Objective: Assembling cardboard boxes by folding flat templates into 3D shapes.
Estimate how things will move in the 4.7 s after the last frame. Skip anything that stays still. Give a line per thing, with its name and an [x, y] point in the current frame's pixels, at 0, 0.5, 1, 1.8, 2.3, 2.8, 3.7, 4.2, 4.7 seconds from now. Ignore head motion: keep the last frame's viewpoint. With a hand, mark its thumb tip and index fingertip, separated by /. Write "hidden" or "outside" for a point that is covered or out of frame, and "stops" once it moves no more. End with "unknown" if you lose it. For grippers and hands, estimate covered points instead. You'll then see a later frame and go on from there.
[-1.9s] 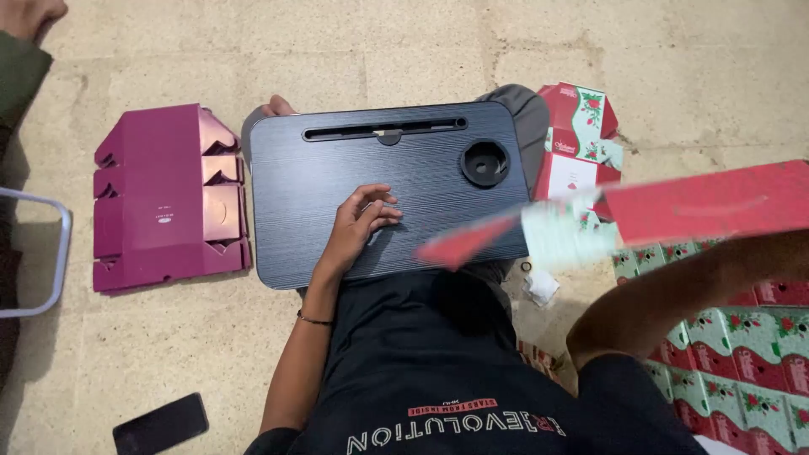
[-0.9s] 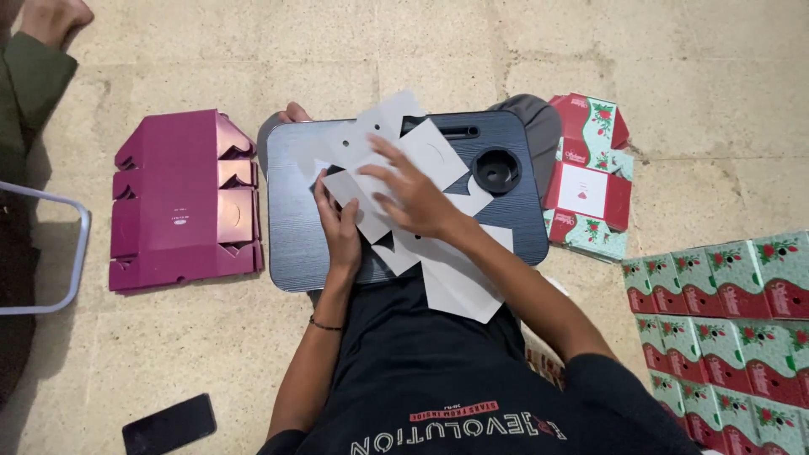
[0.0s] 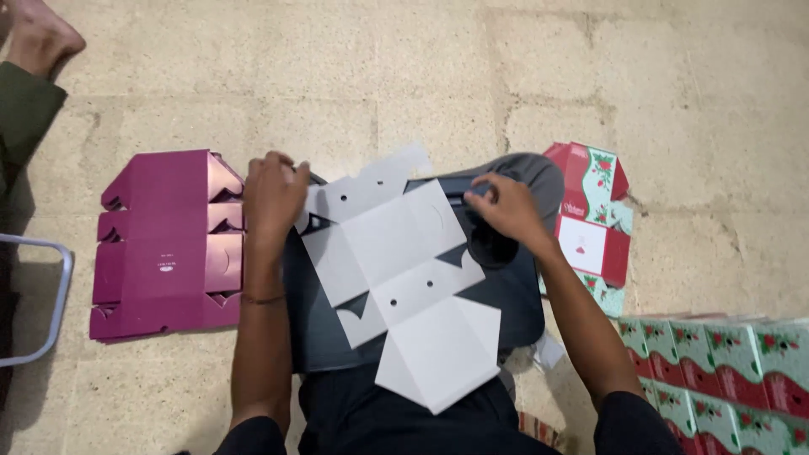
red and mint floral cardboard box template with white inside: [398, 263] [397, 266] [386, 258] [391, 240] stops
left hand: [312, 168]/[296, 170] [364, 160]/[351, 186] [356, 146]/[347, 177] [362, 136]/[348, 167] stops
right hand: [469, 197]/[472, 186] [429, 163]/[444, 183] [432, 147]/[451, 170] [429, 144]/[437, 160] stops

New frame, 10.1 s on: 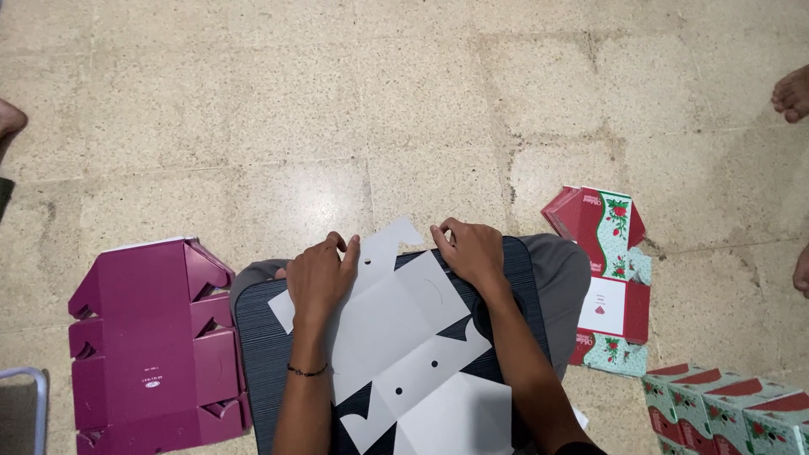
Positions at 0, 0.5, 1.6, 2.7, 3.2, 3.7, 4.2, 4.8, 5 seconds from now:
red and mint floral cardboard box template with white inside: [399, 344] [401, 343] [400, 344] [399, 345] [399, 345] [403, 377] [407, 396] [364, 381] [365, 374]
left hand: [355, 236]/[342, 256] [356, 237]/[342, 256] [355, 240]/[344, 263] [356, 237]/[341, 242] [355, 239]/[342, 243] [372, 276]/[353, 260] [361, 321]/[347, 304] [411, 390]/[386, 355] [407, 385]/[377, 358]
right hand: [434, 229]/[443, 238] [434, 229]/[443, 238] [435, 230]/[442, 238] [431, 234]/[437, 231] [433, 233]/[438, 230] [432, 237]/[440, 239] [485, 310]/[483, 287] [483, 341]/[492, 320] [467, 393]/[482, 339]

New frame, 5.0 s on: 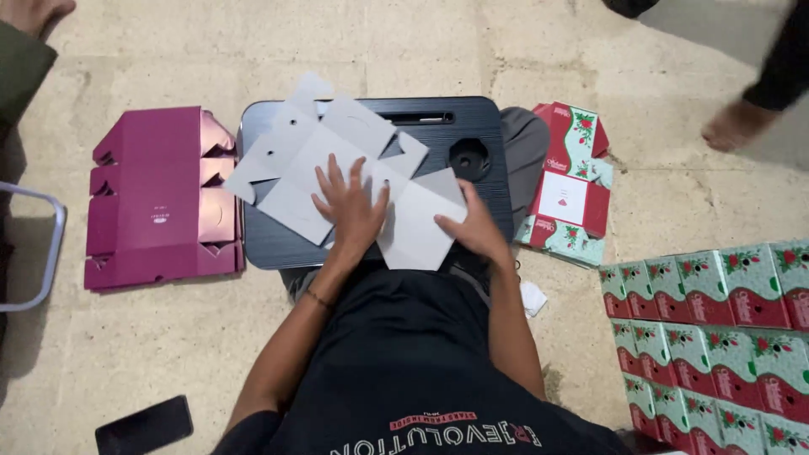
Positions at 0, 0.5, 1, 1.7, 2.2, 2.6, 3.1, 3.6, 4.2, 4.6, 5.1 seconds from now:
red and mint floral cardboard box template with white inside: [350, 181] [344, 170] [349, 166] [346, 173] [359, 173] [328, 167] stops
left hand: [385, 187]/[361, 157] [373, 130]/[328, 78] [276, 130]/[252, 102] [400, 212]/[380, 172] [415, 204]/[403, 185] [401, 224]/[392, 191] stops
right hand: [436, 212]/[453, 177] [438, 194]/[455, 167] [439, 195]/[456, 168] [438, 200]/[453, 172] [480, 176]/[481, 187] [426, 206]/[437, 201] [424, 213]/[437, 207] [425, 196]/[441, 196] [417, 219]/[437, 195] [420, 210]/[438, 192] [414, 218]/[437, 191]

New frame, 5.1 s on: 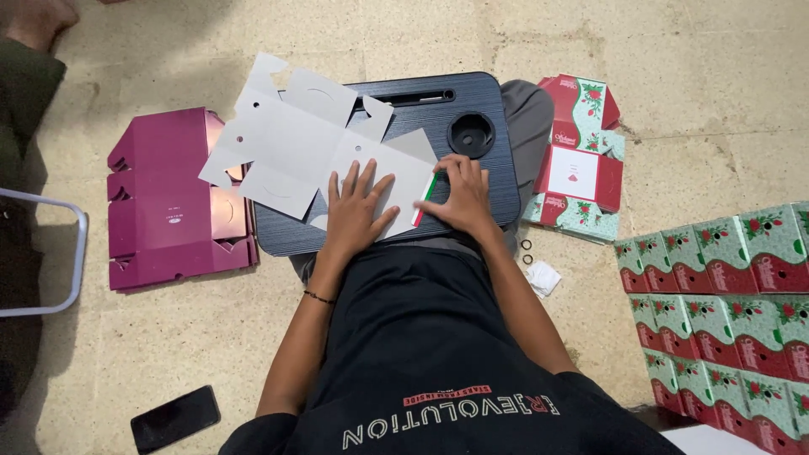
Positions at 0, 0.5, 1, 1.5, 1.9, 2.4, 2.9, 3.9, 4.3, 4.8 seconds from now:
red and mint floral cardboard box template with white inside: [327, 153] [327, 154] [326, 154] [350, 151] [371, 146] [379, 153] stops
left hand: [399, 207]/[393, 177] [400, 208]/[393, 178] [410, 210]/[403, 188] [430, 222]/[436, 192] [391, 165]/[390, 174] [379, 161]/[376, 155] [400, 172]/[400, 151] [395, 175]/[397, 151] [394, 174]/[396, 151] [400, 187]/[406, 171]
right hand: [416, 202]/[438, 174] [412, 210]/[435, 170] [429, 176]/[442, 176] [455, 170]/[449, 163] [432, 164]/[448, 158] [392, 210]/[404, 167] [386, 217]/[403, 168] [386, 220]/[394, 178] [407, 205]/[421, 170] [403, 183]/[414, 163]

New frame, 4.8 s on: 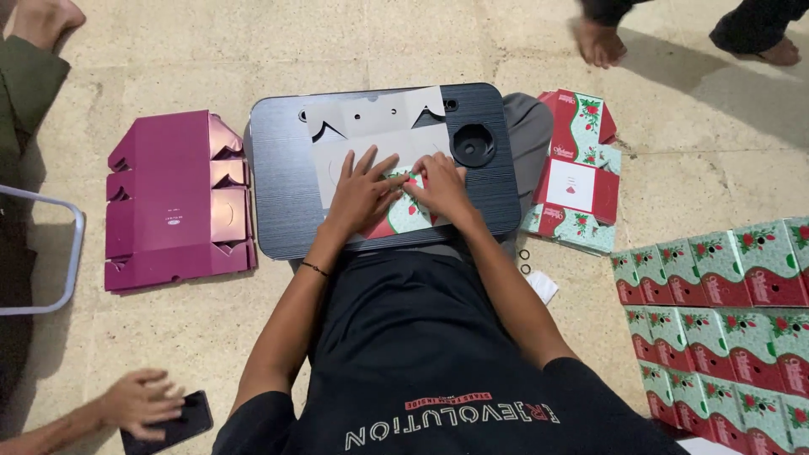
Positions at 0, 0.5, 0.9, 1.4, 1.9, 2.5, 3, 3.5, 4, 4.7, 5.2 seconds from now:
red and mint floral cardboard box template with white inside: [382, 163] [384, 147] [366, 188] [374, 184] [372, 183] [374, 184] [373, 184] [371, 185] [371, 185] [380, 163] [382, 179]
left hand: [401, 192]/[407, 177] [382, 165]/[370, 144] [380, 178]/[367, 151] [395, 175]/[389, 143] [398, 177]/[397, 155] [398, 179]/[400, 156] [398, 179]/[399, 157] [397, 181]/[399, 158] [391, 185]/[388, 153] [283, 156]/[285, 147] [327, 180]/[332, 174]
right hand: [404, 189]/[415, 170] [403, 151]/[400, 157] [406, 196]/[412, 189] [414, 202]/[407, 187] [416, 175]/[412, 159] [397, 199]/[414, 162] [393, 203]/[417, 164] [396, 222]/[421, 185] [398, 237]/[421, 201] [467, 186]/[465, 175] [398, 226]/[390, 190]

